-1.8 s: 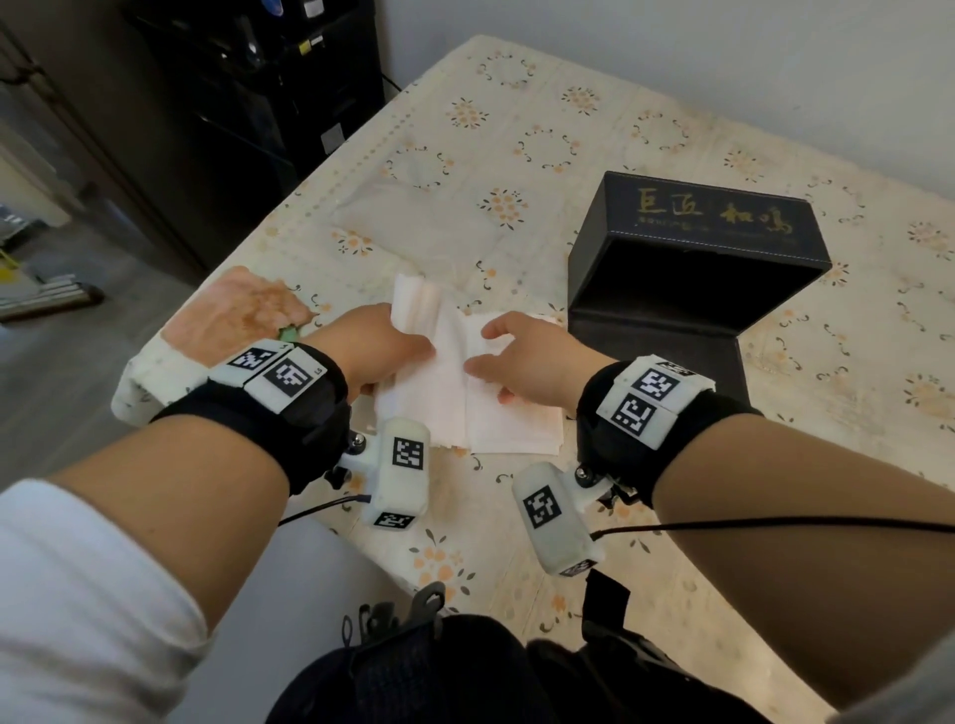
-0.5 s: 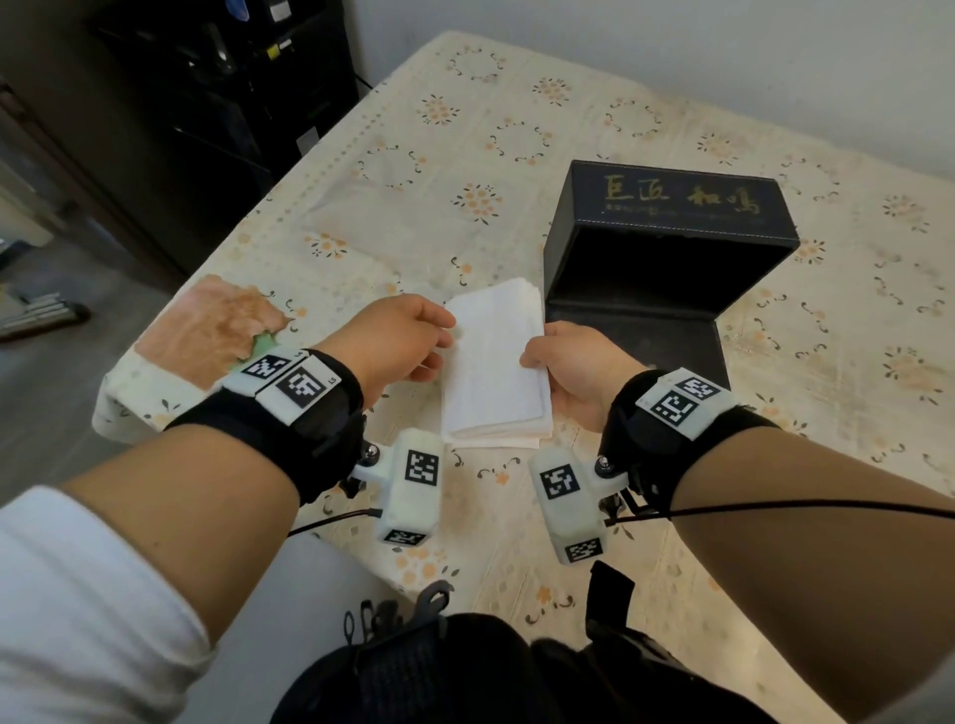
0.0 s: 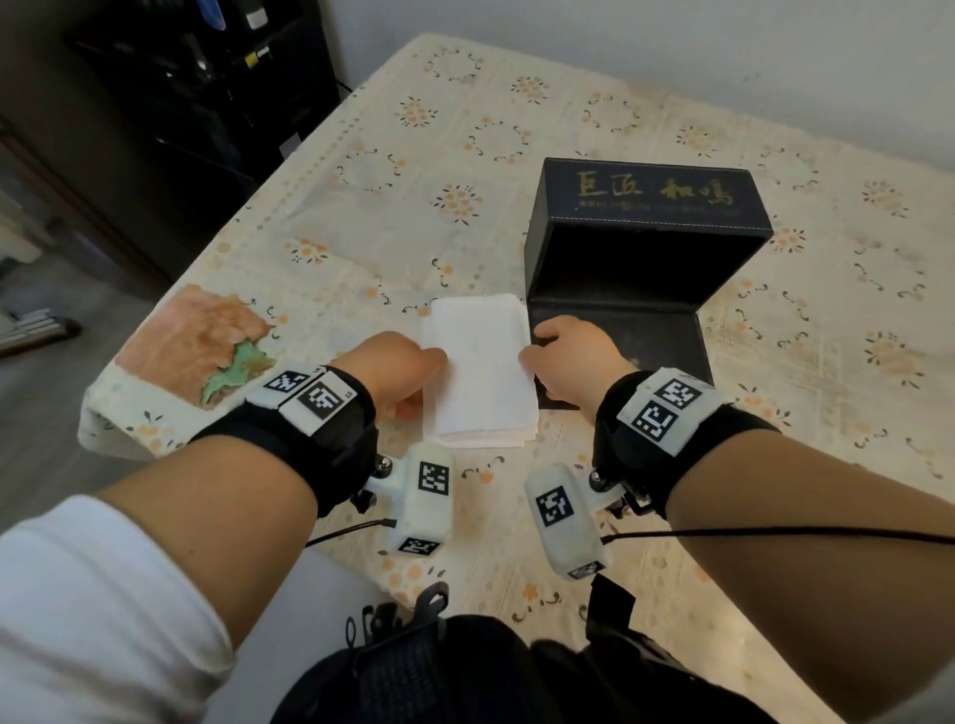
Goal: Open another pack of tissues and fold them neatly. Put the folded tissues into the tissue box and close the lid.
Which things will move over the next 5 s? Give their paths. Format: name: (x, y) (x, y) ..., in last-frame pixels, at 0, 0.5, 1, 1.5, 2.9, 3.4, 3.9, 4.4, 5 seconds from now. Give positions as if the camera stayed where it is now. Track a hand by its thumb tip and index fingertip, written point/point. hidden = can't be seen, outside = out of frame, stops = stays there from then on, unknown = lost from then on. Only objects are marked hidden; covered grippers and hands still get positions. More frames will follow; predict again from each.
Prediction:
stack of white tissues: (482, 369) (490, 363) (500, 361) (539, 360) (726, 361) (727, 315) (686, 311) (795, 321) (795, 321)
black leather tissue box: (633, 261) (633, 261) (633, 261) (633, 261) (633, 261) (633, 261) (633, 261) (633, 261) (652, 325)
left hand: (440, 359)/(438, 381) (492, 363)/(461, 365) (493, 355)/(462, 349) (495, 383)/(493, 336) (594, 373)/(599, 337) (606, 330)/(597, 304) (602, 330)/(572, 315) (564, 237)/(515, 219) (538, 231)/(533, 281)
right hand: (525, 351)/(530, 342) (517, 377)/(509, 341) (516, 382)/(510, 342) (534, 346)/(579, 262) (646, 355)/(638, 328) (677, 334)/(667, 316) (661, 327)/(673, 326) (766, 258)/(805, 220) (814, 280)/(761, 335)

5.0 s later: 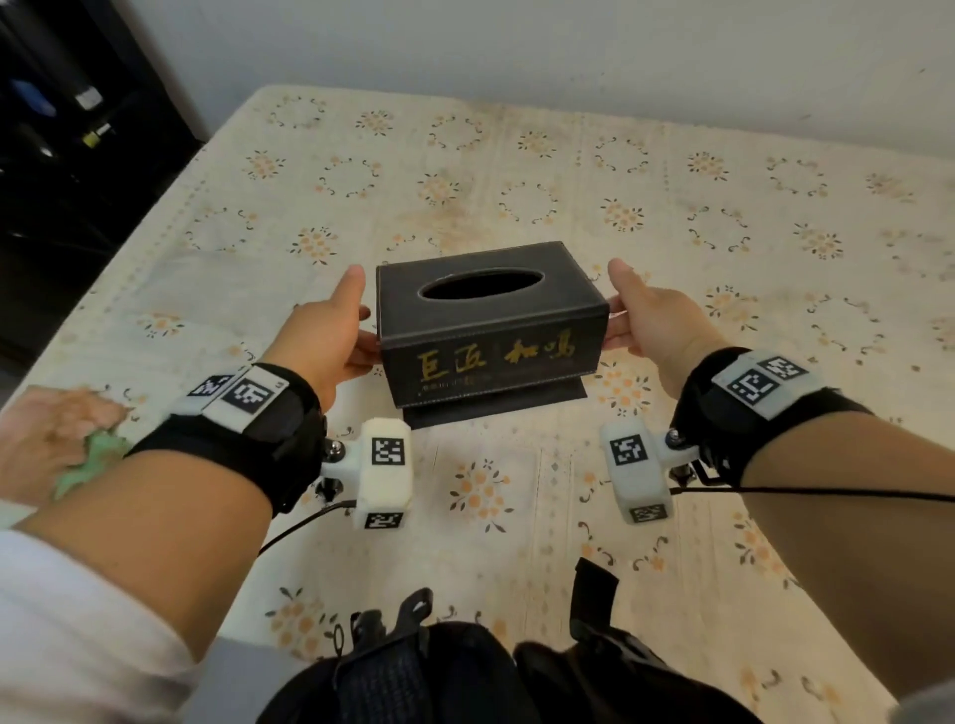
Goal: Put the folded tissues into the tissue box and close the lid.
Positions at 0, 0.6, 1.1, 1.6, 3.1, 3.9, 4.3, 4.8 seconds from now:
stack of white tissues: (512, 317) (512, 317) (512, 317) (512, 317) (488, 316) (507, 305) (518, 309) (514, 312)
left hand: (355, 265)/(375, 310) (525, 323)/(515, 334) (556, 349)/(519, 334) (543, 358)/(500, 343) (449, 316)/(494, 303) (518, 309)/(498, 298) (512, 290)/(501, 302) (504, 289)/(496, 299)
right hand: (608, 260)/(590, 316) (553, 288)/(561, 263) (538, 314)/(539, 283) (537, 315)/(538, 283) (522, 296)/(512, 297) (528, 280)/(511, 287) (526, 289)/(510, 287) (517, 289)/(508, 279)

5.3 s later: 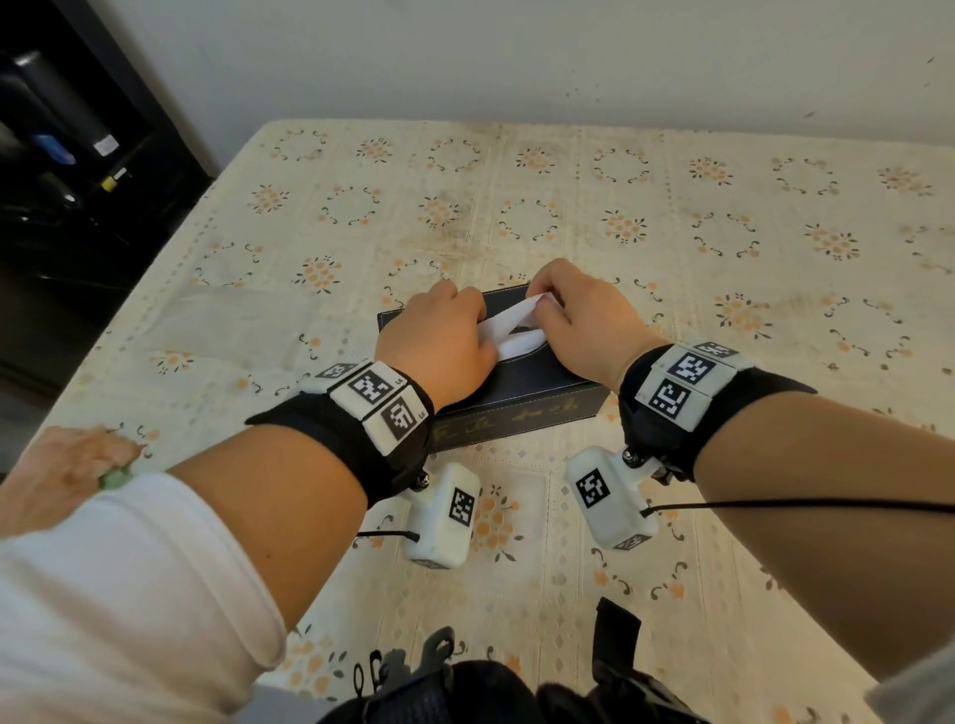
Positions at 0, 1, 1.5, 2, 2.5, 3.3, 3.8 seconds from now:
stack of white tissues: (513, 325) (478, 306) (477, 310) (476, 312) (487, 304) (477, 266) (482, 163)
black leather tissue box: (498, 370) (498, 370) (498, 370) (491, 369) (497, 365) (483, 325) (478, 216)
left hand: (490, 331)/(476, 312) (433, 305)/(414, 270) (403, 296)/(366, 274) (428, 367)/(430, 389) (423, 354)/(433, 387) (405, 307)/(411, 339) (405, 188)/(416, 218)
right hand: (540, 296)/(529, 294) (537, 290)/(545, 292) (537, 276)/(561, 249) (538, 328)/(560, 337) (557, 309)/(566, 343) (536, 265)/(559, 295) (556, 195)/(543, 225)

